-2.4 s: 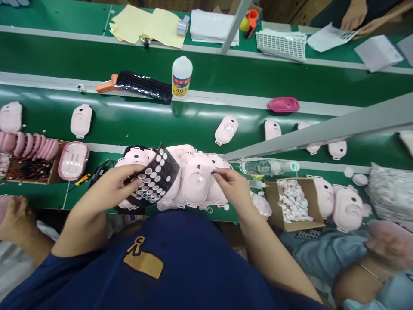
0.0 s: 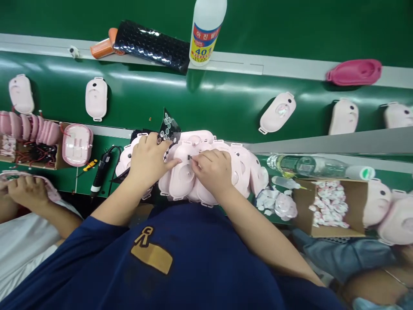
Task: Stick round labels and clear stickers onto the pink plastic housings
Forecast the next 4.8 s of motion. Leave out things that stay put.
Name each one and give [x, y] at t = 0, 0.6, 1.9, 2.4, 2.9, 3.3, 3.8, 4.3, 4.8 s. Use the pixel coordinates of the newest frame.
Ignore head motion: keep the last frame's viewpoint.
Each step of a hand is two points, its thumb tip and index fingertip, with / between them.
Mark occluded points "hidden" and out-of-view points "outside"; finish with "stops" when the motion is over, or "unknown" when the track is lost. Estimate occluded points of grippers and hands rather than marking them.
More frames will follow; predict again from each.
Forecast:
black sheet of round stickers: [168, 132] [170, 130] [171, 129] [161, 142] [184, 163] [185, 186] [213, 215] [211, 205] [206, 206]
left hand: [177, 160]/[170, 143] [176, 162]/[170, 141] [176, 160]/[170, 140] [159, 146]/[165, 132] [152, 181]/[149, 144] [158, 179]/[165, 158] [197, 224]/[188, 197] [200, 208]/[180, 202] [205, 205]/[211, 185]
right hand: [195, 157]/[195, 162] [195, 155]/[196, 163] [191, 156]/[192, 163] [198, 161]/[193, 154] [201, 173]/[208, 145] [216, 190]/[225, 162] [240, 211]/[251, 180] [220, 250]/[219, 270] [225, 159]/[229, 164]

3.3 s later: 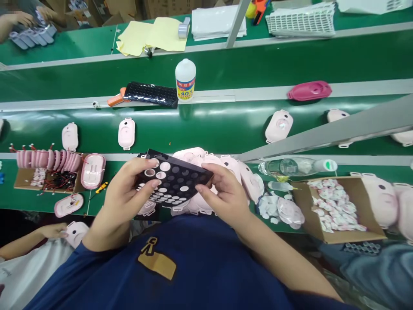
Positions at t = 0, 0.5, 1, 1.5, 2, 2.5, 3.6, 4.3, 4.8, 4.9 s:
black sheet of round stickers: [172, 181] [191, 196] [198, 199] [202, 211] [203, 213] [206, 215] [205, 218] [198, 220] [263, 224] [309, 231]
left hand: [155, 178]/[155, 159] [181, 205]/[174, 187] [189, 202]/[174, 200] [200, 208]/[205, 191] [202, 208]/[203, 193] [203, 209]/[204, 194] [204, 212]/[204, 196] [192, 226]/[175, 195] [325, 265]/[229, 171] [410, 286]/[279, 176]
right hand: [198, 185]/[199, 163] [213, 195]/[213, 170] [202, 228]/[203, 244] [212, 167]/[217, 171] [213, 170]/[216, 174] [211, 168]/[216, 173] [207, 169]/[213, 165] [237, 182]/[230, 173] [316, 263]/[296, 215] [323, 270]/[318, 215]

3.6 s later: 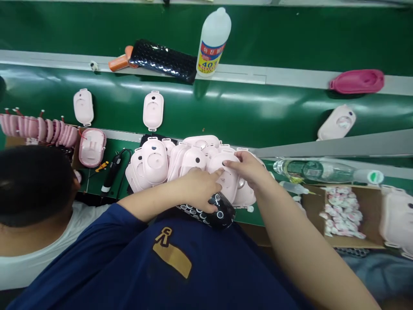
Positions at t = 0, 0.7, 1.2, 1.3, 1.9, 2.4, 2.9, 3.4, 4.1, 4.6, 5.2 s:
pink plastic housing: [223, 175] [223, 175] [223, 175] [220, 174] [207, 172] [188, 194] [191, 215] [232, 192] [242, 202] [287, 210] [237, 201]
black sheet of round stickers: [213, 212] hidden hidden hidden [338, 211] [321, 204] [283, 205] [344, 209] stops
small white cartoon charm: hidden hidden hidden hidden hidden hidden hidden hidden hidden [399, 265] [342, 208]
left hand: [215, 208]/[215, 190] [226, 246]/[220, 213] unknown
right hand: [220, 160]/[226, 156] [263, 182]/[253, 170] [337, 277]/[323, 225] [346, 285]/[357, 231] [307, 203]/[294, 187] [293, 197]/[280, 175] [251, 190]/[253, 163] [312, 222]/[301, 217] [336, 205]/[330, 202] outside/[380, 246] [348, 211]/[337, 203]

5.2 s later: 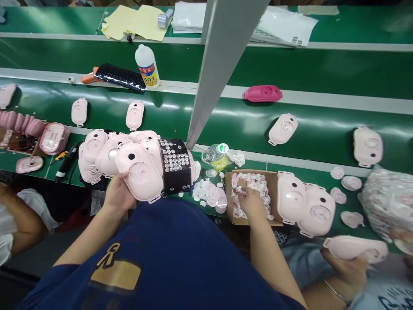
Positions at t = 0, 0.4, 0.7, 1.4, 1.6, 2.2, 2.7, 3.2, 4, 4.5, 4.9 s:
pink plastic housing: [139, 171] [157, 174] [162, 175] [172, 184] [165, 182] [166, 181] [163, 182] [158, 180] [146, 169] [149, 168] [149, 167]
round printed label: hidden hidden [212, 193] [176, 184] [164, 182] [165, 181] [160, 182] [156, 178] [144, 169] stops
left hand: [132, 170]/[134, 158] [149, 172]/[152, 160] [153, 170]/[157, 159] [168, 185]/[173, 166] [164, 185]/[163, 167] [166, 186]/[165, 169] [161, 186]/[160, 169] [157, 184]/[156, 166] [147, 173]/[145, 153] [151, 172]/[147, 151] [152, 171]/[147, 149]
right hand: [241, 190]/[239, 186] [211, 192]/[208, 190] [211, 192]/[208, 191] [181, 220]/[173, 199] [231, 184]/[229, 177] [240, 193]/[238, 187] [240, 191]/[239, 185] [237, 191]/[236, 185] [240, 192]/[238, 188] [246, 190]/[253, 183] [234, 190]/[241, 183]

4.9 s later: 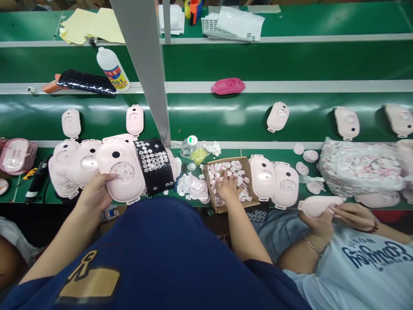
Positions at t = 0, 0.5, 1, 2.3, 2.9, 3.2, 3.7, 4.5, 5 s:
pink plastic housing: [121, 171] [133, 174] [139, 178] [134, 202] [146, 186] [117, 183] [103, 181] [131, 174] [153, 175]
round printed label: [122, 172] [137, 175] [152, 182] [176, 195] [169, 196] [165, 196] [165, 196] [165, 196] hidden
small clear glue bottle: [192, 167] [192, 167] [194, 171] [168, 188] [184, 183] [198, 185] [189, 165] [186, 163] [186, 163]
left hand: [123, 173]/[117, 153] [130, 176]/[130, 160] [135, 183]/[135, 167] [134, 225]/[139, 180] [143, 189]/[143, 168] [113, 186]/[111, 171] [101, 186]/[94, 172] [127, 178]/[126, 162] [151, 191]/[150, 165]
right hand: [215, 179]/[222, 172] [203, 173]/[206, 163] [193, 176]/[196, 169] [181, 182]/[166, 170] [188, 177]/[185, 167] [195, 188]/[198, 176] [189, 167]/[191, 158] [192, 185]/[190, 187] [145, 189]/[144, 188]

